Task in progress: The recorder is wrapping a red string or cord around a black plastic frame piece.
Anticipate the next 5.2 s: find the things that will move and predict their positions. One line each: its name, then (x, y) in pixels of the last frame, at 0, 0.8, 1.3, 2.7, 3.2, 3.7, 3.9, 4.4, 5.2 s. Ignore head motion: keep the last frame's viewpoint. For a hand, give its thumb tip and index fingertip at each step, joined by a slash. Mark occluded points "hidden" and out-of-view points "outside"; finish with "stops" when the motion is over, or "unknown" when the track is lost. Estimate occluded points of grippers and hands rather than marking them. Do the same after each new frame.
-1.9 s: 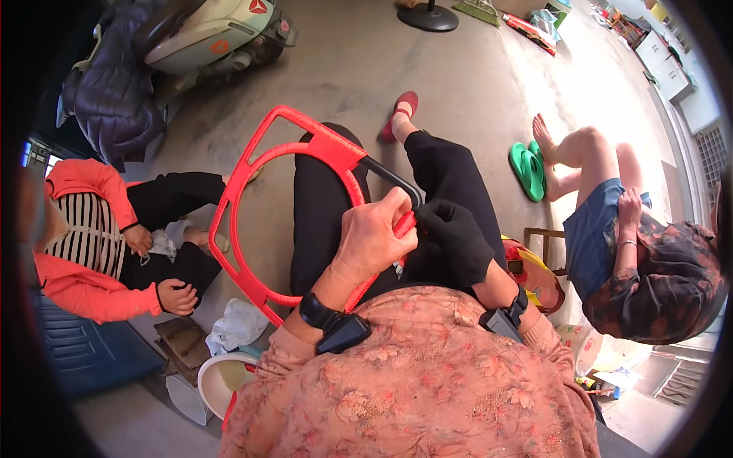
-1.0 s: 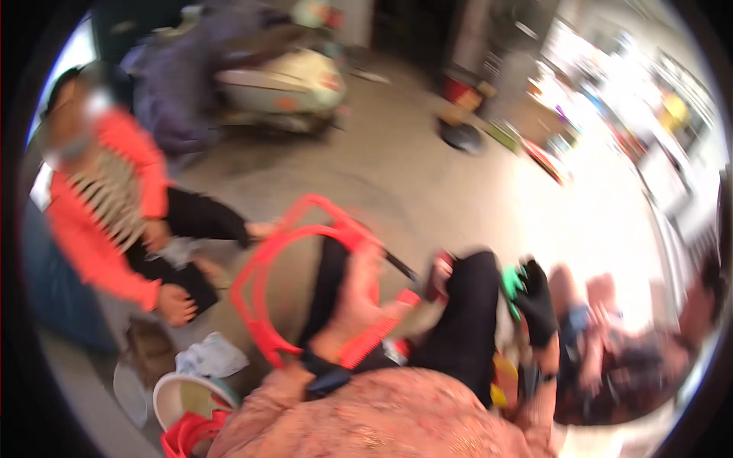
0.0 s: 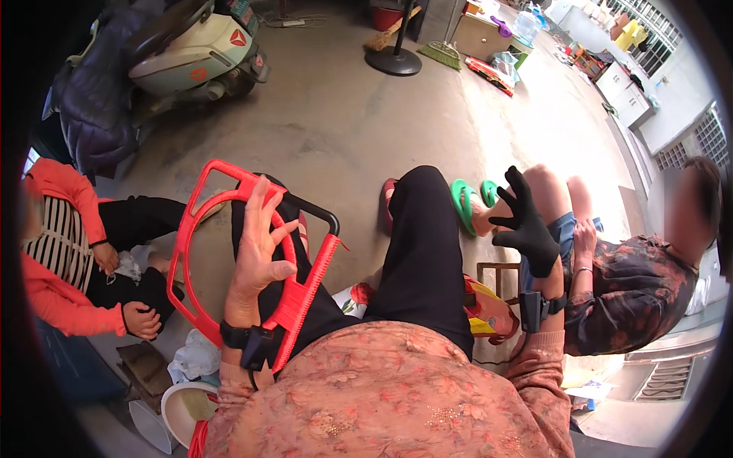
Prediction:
black plastic frame partly wrapped in red cord: (250, 266) (253, 264) (242, 278) (281, 251) (271, 254) (267, 253) (262, 254) (257, 254) (253, 258)
left hand: (294, 272)/(262, 179) (291, 227)/(282, 193) (214, 235)/(201, 215) (304, 242)/(265, 180) (281, 238)/(246, 185) (263, 232)/(249, 187) (260, 230)/(248, 188) (276, 223)/(256, 186) (293, 218)/(273, 195)
right hand: (491, 242)/(512, 171) (477, 239)/(484, 199) (492, 203)/(492, 172) (499, 266)/(517, 209) (512, 232)/(527, 169) (553, 233)/(551, 236) (548, 224)/(543, 224) (517, 226)/(526, 189) (441, 261)/(431, 239)

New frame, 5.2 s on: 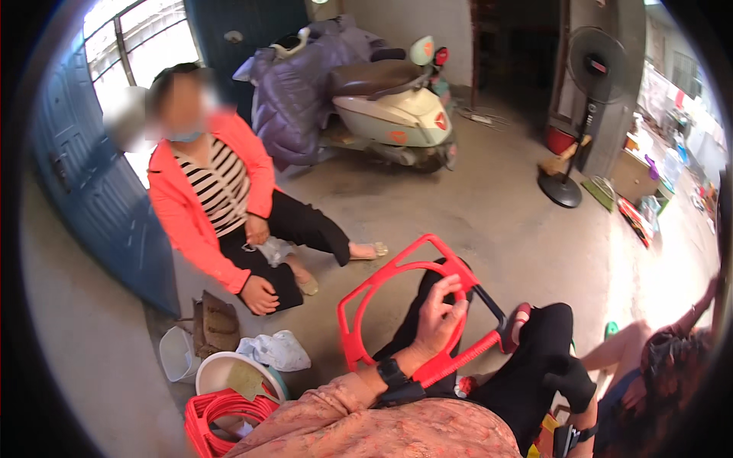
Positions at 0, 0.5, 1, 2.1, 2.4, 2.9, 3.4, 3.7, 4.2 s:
black plastic frame partly wrapped in red cord: (418, 315) (419, 319) (399, 314) (415, 318) (414, 317) (411, 317) (418, 317) (418, 318) (422, 323)
left hand: (466, 303)/(457, 278) (467, 306)/(455, 285) (425, 295)/(419, 283) (484, 346)/(486, 349) (483, 345)/(485, 347) (482, 345)/(484, 347) (482, 339)/(483, 330) (446, 319)/(433, 288) (455, 323)/(462, 322)
right hand: (543, 383)/(545, 364) (569, 369)/(571, 343) (625, 341)/(638, 295) (548, 355)/(550, 345) (548, 353)/(549, 344) (616, 297)/(627, 265) (554, 351)/(567, 308) (577, 358)/(600, 320) (559, 409)/(559, 401)

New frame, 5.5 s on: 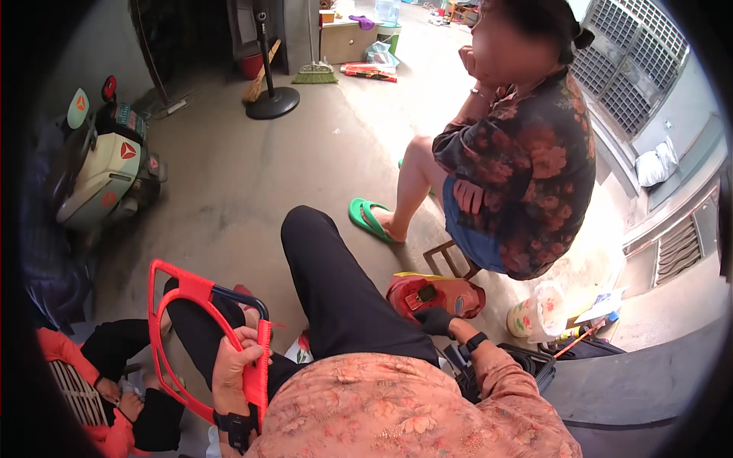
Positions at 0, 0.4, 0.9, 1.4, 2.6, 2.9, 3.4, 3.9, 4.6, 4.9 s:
black plastic frame partly wrapped in red cord: (208, 343) (204, 341) (189, 340) (188, 335) (190, 341) (195, 340) (199, 340) (202, 338) (214, 333) (214, 333)
bundle of red cord: hidden hidden hidden hidden hidden hidden hidden (429, 295) (314, 272) (241, 303)
red and yellow bag: (435, 298) (435, 299) (433, 295) (431, 302) (425, 300) (429, 296) (430, 292) (393, 315) stops
left hand: (260, 349)/(255, 335) (257, 338)/(254, 325) (229, 314)/(239, 313) (239, 313)/(247, 312) (243, 316)/(249, 313) (245, 317)/(248, 314) (254, 326)/(250, 316) (250, 315)/(246, 307) (230, 324)/(232, 278) (245, 318)/(249, 287)
right hand: (412, 330)/(413, 322) (418, 332)/(417, 326) (427, 307)/(423, 309) (408, 317)/(408, 310) (407, 321)/(407, 323) (414, 323)/(413, 326) (413, 326)/(412, 327) (442, 290)/(447, 275) (332, 243)/(314, 206) (238, 278)/(223, 240)

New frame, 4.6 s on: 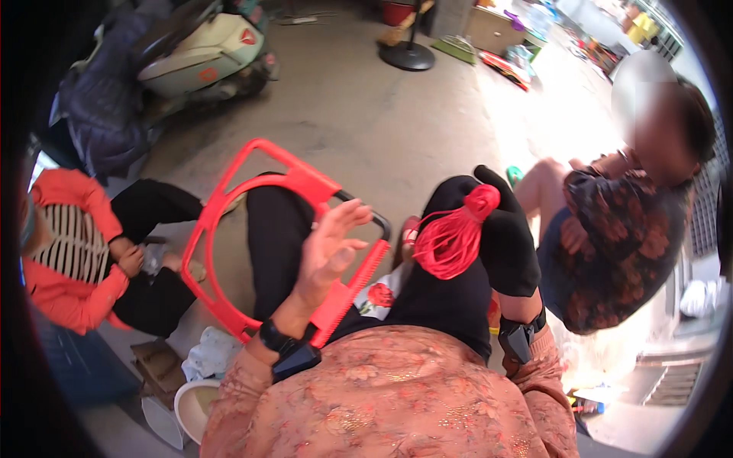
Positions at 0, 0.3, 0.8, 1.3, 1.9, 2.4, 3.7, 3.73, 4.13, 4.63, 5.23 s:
black plastic frame partly wrapped in red cord: (281, 246) (281, 246) (281, 246) (281, 246) (281, 246) (281, 246) (296, 251) (294, 253) (295, 254) (274, 230) (263, 217)
bundle of red cord: (455, 235) (372, 231) (403, 234) (531, 248) (435, 256) (527, 269) hidden hidden hidden (466, 306) (466, 306)
left hand: (348, 249)/(353, 201) (361, 249)/(371, 218) (399, 279)/(383, 224) (374, 264)/(382, 277) (395, 303)/(415, 265) (374, 260)/(384, 276) (418, 268)/(423, 266) (415, 269)/(420, 267) (399, 261)/(406, 255) (348, 214)/(353, 217) (342, 202)/(350, 204)
right hand: (492, 218)/(480, 175) (384, 206)/(375, 160) (383, 233)/(385, 200) (548, 211)/(537, 202) (452, 205)/(425, 201) (547, 236)/(537, 234) (386, 243)/(375, 231) (385, 244)/(374, 232) (395, 238)/(388, 228) (515, 309)/(514, 305) (461, 344)/(458, 344)

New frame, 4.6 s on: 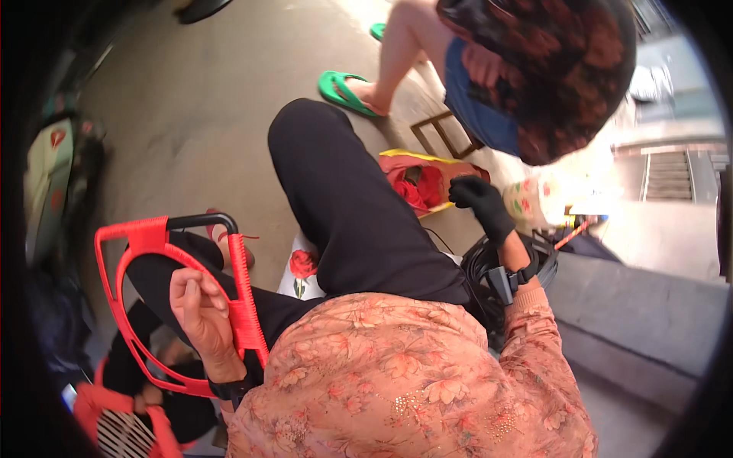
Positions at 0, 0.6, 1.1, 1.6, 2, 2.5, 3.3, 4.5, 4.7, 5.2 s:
black plastic frame partly wrapped in red cord: (178, 307) (163, 307) (160, 312) (172, 338) (164, 318) (166, 267) (155, 247) (151, 261) (148, 265) (141, 278)
red and yellow bag: (429, 183) (422, 199) (419, 198) (416, 202) (422, 199) (418, 204) stops
red mobile phone: (412, 174) (412, 174) (412, 174) (437, 189) (460, 203) (490, 223) (461, 331) (467, 305) (454, 301) hidden
left hand: (188, 281)/(195, 276) (175, 273)/(183, 262) (168, 272)/(177, 265) (175, 298)/(181, 294) (171, 283)/(181, 279) (181, 254)/(194, 251) (172, 229)/(189, 223) (172, 240)/(188, 231) stops
right hand: (457, 191)/(453, 183) (422, 246)/(419, 246) (408, 190)/(408, 186) (390, 195)/(395, 195) (408, 187)/(416, 185) (517, 204)/(500, 192) (459, 311)/(467, 305) (469, 285)/(477, 284) (458, 282)/(466, 280) (405, 302)/(411, 295)

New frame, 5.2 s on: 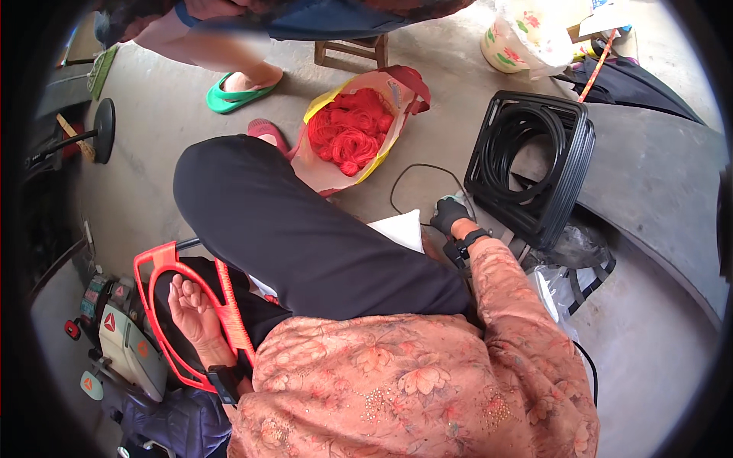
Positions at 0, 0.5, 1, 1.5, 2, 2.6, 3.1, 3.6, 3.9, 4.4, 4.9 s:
black plastic frame partly wrapped in red cord: (191, 317) (192, 319) (192, 322) (196, 323) (194, 322) (197, 327) (195, 321) (200, 331) stops
red and yellow bag: (357, 128) (357, 128) (357, 128) (357, 128) (357, 128) (386, 120) (401, 124) (401, 128) (375, 119) (377, 118) (384, 121)
left hand: (170, 287)/(176, 276) (171, 289)/(177, 277) (171, 295)/(176, 282) (174, 297)/(179, 286) (177, 305)/(181, 291) (191, 321)/(193, 309) (189, 317)/(192, 305) (195, 326)/(198, 317) (193, 321)/(196, 312) stops
right hand: (433, 218)/(439, 208) (451, 210)/(454, 198) (431, 201)/(433, 192) (431, 194)/(432, 183) (356, 125)/(356, 117) (363, 103)/(363, 97) (385, 107)/(386, 99) (389, 119)/(390, 117) (356, 104)/(360, 100) (398, 96)/(413, 109) (385, 117)/(394, 109)

